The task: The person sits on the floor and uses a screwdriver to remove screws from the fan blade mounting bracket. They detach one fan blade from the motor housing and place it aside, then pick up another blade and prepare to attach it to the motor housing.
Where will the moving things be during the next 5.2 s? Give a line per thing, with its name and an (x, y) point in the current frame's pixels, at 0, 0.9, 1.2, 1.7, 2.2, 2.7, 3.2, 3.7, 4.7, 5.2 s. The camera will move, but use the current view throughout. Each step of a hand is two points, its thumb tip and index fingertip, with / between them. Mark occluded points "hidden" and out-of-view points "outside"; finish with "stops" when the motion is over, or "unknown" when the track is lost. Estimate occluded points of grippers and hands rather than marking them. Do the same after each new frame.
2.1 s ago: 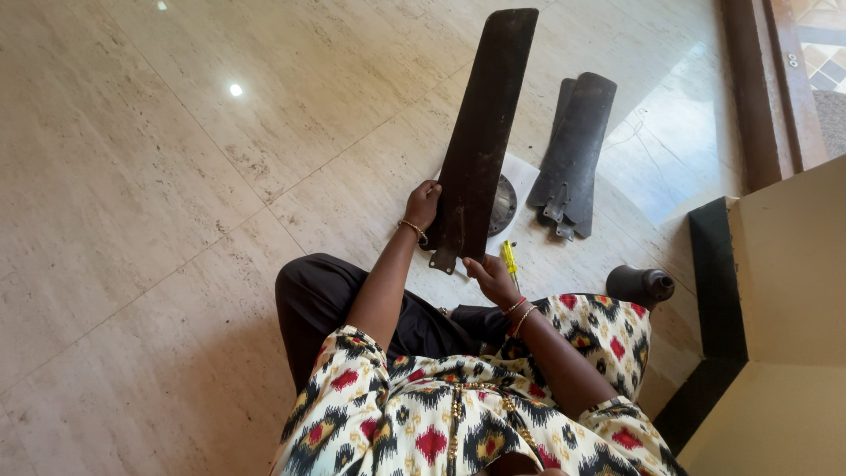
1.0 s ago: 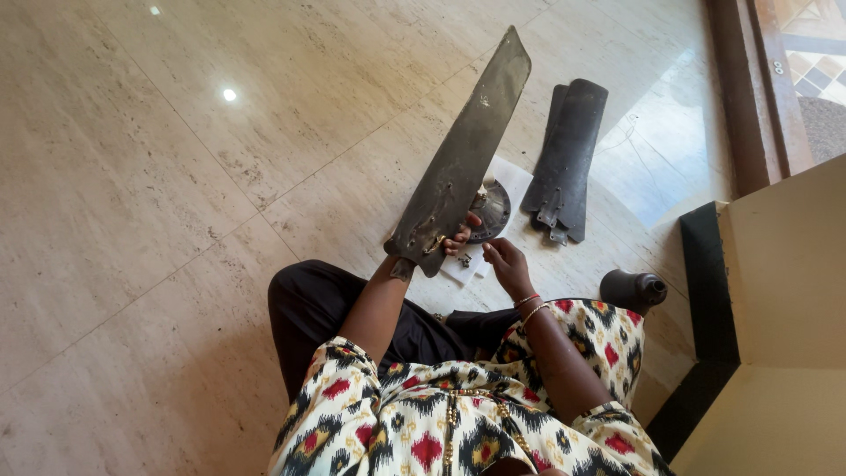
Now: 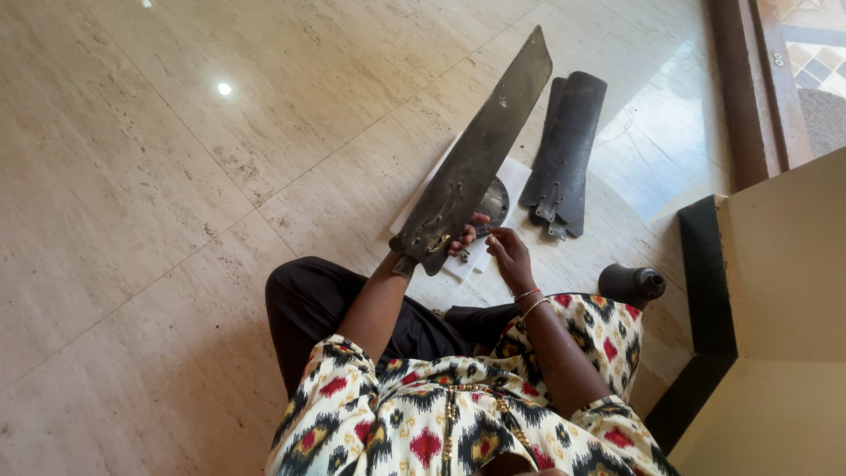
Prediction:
dark metal fan blade: (478, 149) (464, 129) (470, 129) (495, 140) (527, 171) (522, 170) (543, 165) (475, 110) (629, 140) (627, 143)
left hand: (441, 194)/(487, 220) (439, 187)/(487, 201) (433, 193)/(485, 206) (459, 195)/(457, 204) (468, 206)/(453, 194) (450, 198)/(443, 198) (473, 213)/(478, 213) (439, 188)/(444, 201) (487, 269)/(469, 278) (451, 218)/(457, 187)
right hand: (491, 238)/(491, 232) (436, 279)/(439, 244) (445, 272)/(443, 251) (536, 231)/(510, 221) (506, 236)/(500, 225) (514, 236)/(510, 221) (540, 223)/(534, 215) (499, 236)/(490, 233) (635, 204)/(633, 196) (630, 207)/(627, 199)

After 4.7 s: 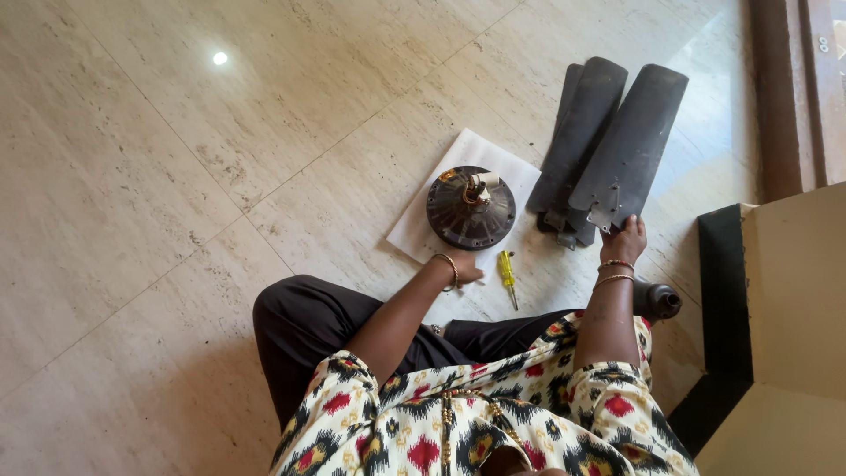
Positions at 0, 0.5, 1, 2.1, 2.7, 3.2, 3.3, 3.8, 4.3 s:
dark metal fan blade: (633, 145) (631, 149) (629, 150) (628, 159) stops
left hand: (483, 274)/(464, 283) (445, 222)/(452, 189) (469, 213)/(452, 188) (463, 211)/(441, 190) (461, 226)/(441, 200) (471, 237)/(438, 203) (471, 235)/(437, 204) (462, 234)/(439, 204) (448, 224)/(437, 208)
right hand: (638, 208)/(636, 199) (631, 211)/(629, 202) (625, 209)/(615, 214) (617, 213)/(622, 222) (487, 236)/(489, 211) (481, 228)/(492, 207) (477, 234)/(487, 212) (481, 244)/(483, 239) (499, 247)/(506, 235)

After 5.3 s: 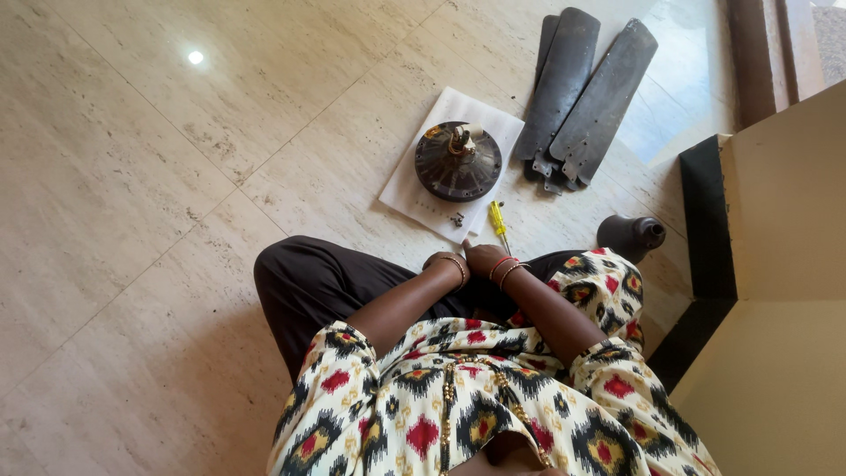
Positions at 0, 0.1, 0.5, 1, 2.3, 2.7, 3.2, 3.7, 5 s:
dark metal fan blade: (605, 100) (605, 100) (605, 100) (605, 100) (605, 100) (624, 81) (620, 85) (615, 89) (348, 85)
left hand: (453, 286)/(452, 272) (453, 286)/(451, 274) (453, 281)/(450, 265) (455, 287)/(453, 244) (466, 287)/(460, 274) (493, 276)/(479, 272) (492, 278)/(480, 272) (488, 279)/(478, 273) (465, 253)/(501, 185)
right hand: (467, 253)/(467, 241) (467, 254)/(467, 241) (466, 246)/(468, 236) (457, 249)/(458, 221) (505, 206)/(518, 197) (588, 162)/(599, 173) (581, 165)/(577, 176) (610, 150)/(604, 154) (500, 200)/(493, 194)

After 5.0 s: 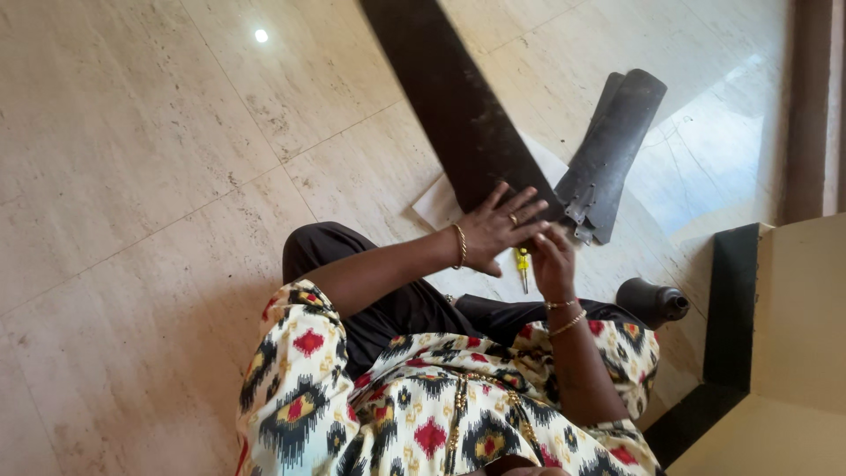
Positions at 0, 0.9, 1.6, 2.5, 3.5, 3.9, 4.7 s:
dark metal fan blade: (449, 99) (425, 109) (401, 92) (366, 98) (347, 81) (335, 95) (366, 89)
left hand: (497, 278)/(546, 223) (416, 162)/(378, 126) (394, 131)/(400, 130) (370, 147)/(373, 143) (371, 146)/(363, 132) (370, 150)/(356, 136) (372, 137)/(369, 136)
right hand: (541, 236)/(536, 229) (491, 219)/(489, 221) (475, 222)/(467, 226) (446, 277)/(448, 271) stops

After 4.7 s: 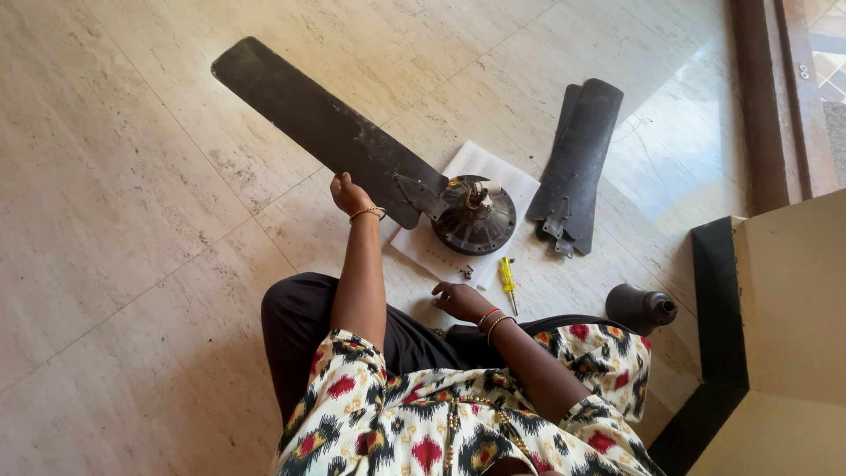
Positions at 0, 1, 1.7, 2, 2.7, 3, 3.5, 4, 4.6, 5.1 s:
dark metal fan blade: (330, 130) (332, 136) (334, 138) (350, 139) (370, 149) (366, 147) (383, 157) (392, 148) (404, 128) (412, 129)
left hand: (343, 174)/(340, 173) (352, 183)/(338, 170) (346, 181)/(349, 180) (353, 181)/(356, 179) (364, 186)/(356, 179) (369, 188)/(361, 172) (369, 191)/(367, 185) (380, 185)/(378, 182) (410, 185)/(392, 169) (412, 183)/(402, 184)
right hand: (434, 303)/(436, 294) (433, 303)/(434, 294) (434, 303)/(435, 294) (434, 302)/(435, 294) (433, 300)/(435, 292) (434, 300)/(435, 292) (437, 296)/(439, 287) (455, 263)/(461, 242) (463, 257)/(470, 238) (456, 258)/(460, 242)

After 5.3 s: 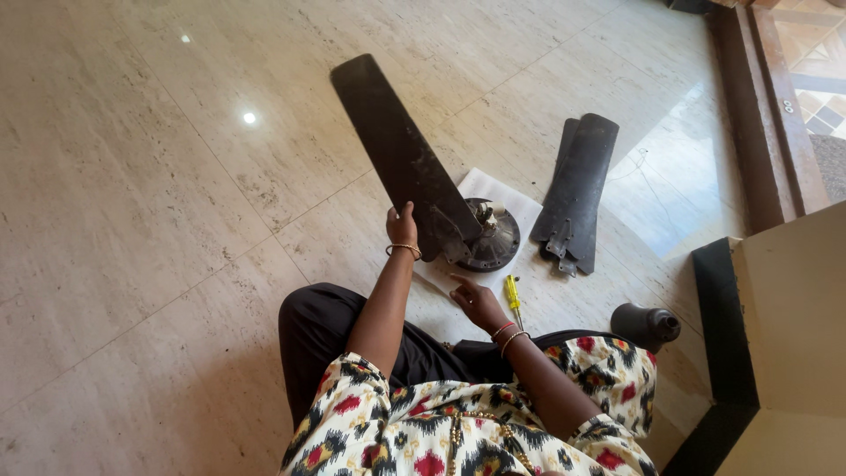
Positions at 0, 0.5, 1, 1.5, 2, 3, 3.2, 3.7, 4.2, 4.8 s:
dark metal fan blade: (402, 156) (375, 156) (380, 151) (379, 149) (352, 160) (357, 168) (380, 180) (434, 204) (410, 199) (384, 230)
left hand: (409, 199)/(395, 204) (395, 199)/(380, 205) (399, 196)/(382, 203) (405, 193)/(378, 198) (383, 209)/(367, 206) (414, 224)/(399, 216) (431, 242)/(419, 233) (470, 260)/(461, 247) (490, 260)/(470, 203) (468, 300)/(500, 251)
right hand: (453, 296)/(453, 277) (451, 317)/(450, 304) (447, 320)/(446, 307) (441, 321)/(441, 308) (442, 320)/(442, 307) (454, 306)/(453, 295) (507, 277)/(490, 269) (538, 291)/(529, 287) (516, 269)/(509, 269) (482, 274)/(474, 276)

